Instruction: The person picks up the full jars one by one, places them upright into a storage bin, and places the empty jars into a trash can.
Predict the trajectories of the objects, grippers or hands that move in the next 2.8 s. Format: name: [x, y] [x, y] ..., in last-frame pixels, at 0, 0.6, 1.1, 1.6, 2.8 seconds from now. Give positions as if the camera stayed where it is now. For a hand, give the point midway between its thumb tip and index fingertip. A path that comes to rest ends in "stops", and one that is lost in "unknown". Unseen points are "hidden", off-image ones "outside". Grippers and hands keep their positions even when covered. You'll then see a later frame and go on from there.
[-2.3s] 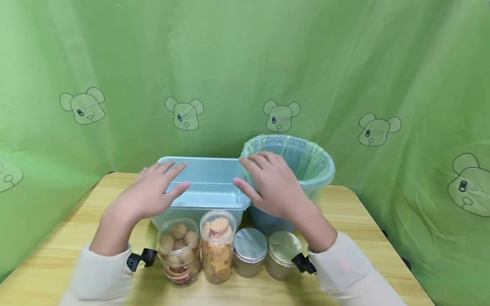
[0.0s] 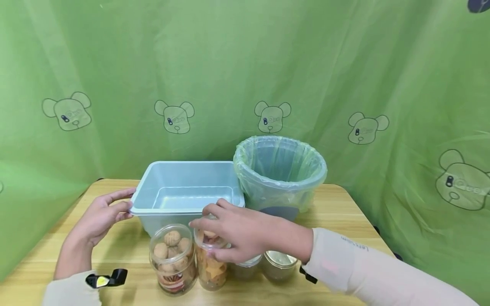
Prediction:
tall clear jar of orange crackers: [211, 255] [212, 253] [211, 238] [209, 197] [209, 177]
right hand: [213, 237] [219, 238] [213, 213] [209, 173] [207, 159]

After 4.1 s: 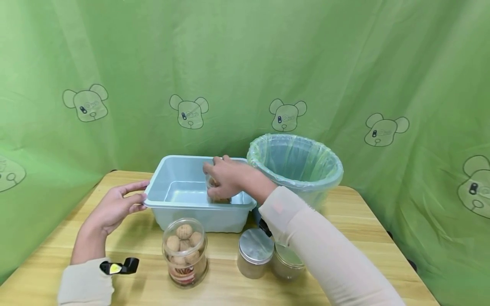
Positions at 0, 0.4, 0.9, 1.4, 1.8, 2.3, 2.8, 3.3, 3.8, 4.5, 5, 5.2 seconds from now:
labeled clear jar of round cookies: [185, 252] [185, 252] [185, 252] [185, 252] [185, 252] [185, 252] [185, 252] [185, 252] [185, 254] [186, 254] [184, 247] [183, 242]
right hand: [220, 182] [221, 181] [221, 181] [214, 180] [205, 190] [194, 214] [183, 238] [177, 247] [183, 243] [188, 248] [186, 241] [184, 237]

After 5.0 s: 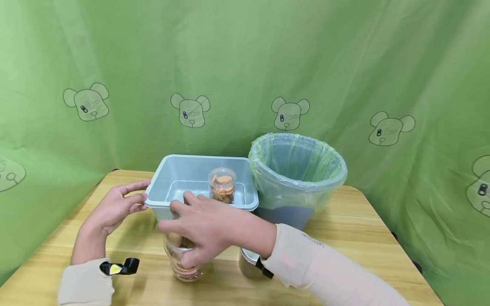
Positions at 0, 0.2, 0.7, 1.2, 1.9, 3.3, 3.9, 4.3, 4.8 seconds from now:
labeled clear jar of round cookies: [185, 248] [184, 243] [179, 229] [175, 211] [181, 174] [187, 187] [189, 193] stops
right hand: [187, 242] [185, 238] [179, 225] [172, 198] [179, 163] [182, 185] [186, 190] [186, 187] [184, 186]

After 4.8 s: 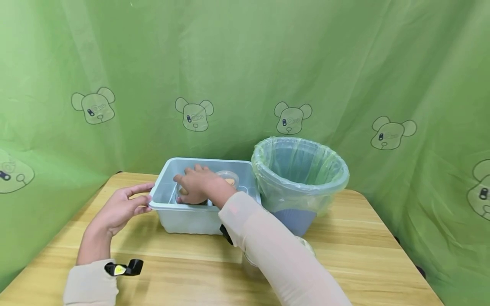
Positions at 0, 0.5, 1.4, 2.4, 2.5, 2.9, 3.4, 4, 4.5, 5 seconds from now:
right hand: [188, 188] [188, 182] [208, 165] [265, 153] [271, 152] [296, 155] [325, 162] [355, 164] [358, 166] [358, 170]

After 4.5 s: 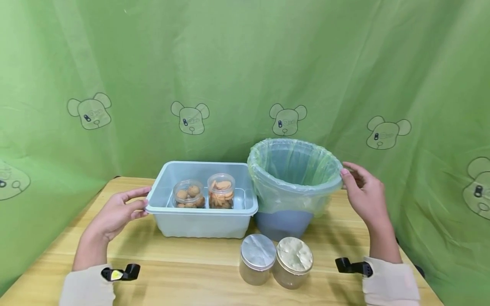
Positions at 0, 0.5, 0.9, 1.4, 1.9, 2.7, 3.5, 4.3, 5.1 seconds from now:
left hand: [163, 195] [163, 195] [161, 185] [190, 184] [227, 198] [269, 236] [281, 255] [281, 258] [281, 252]

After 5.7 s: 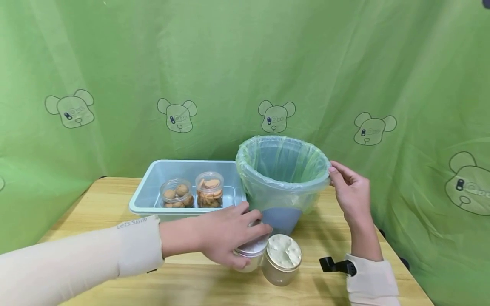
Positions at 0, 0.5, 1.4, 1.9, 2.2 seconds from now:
empty clear jar with silver lid: [250, 248] [250, 240] [233, 200] [234, 160] [241, 147]
left hand: [272, 244] [273, 234] [257, 193] [258, 150] [266, 137]

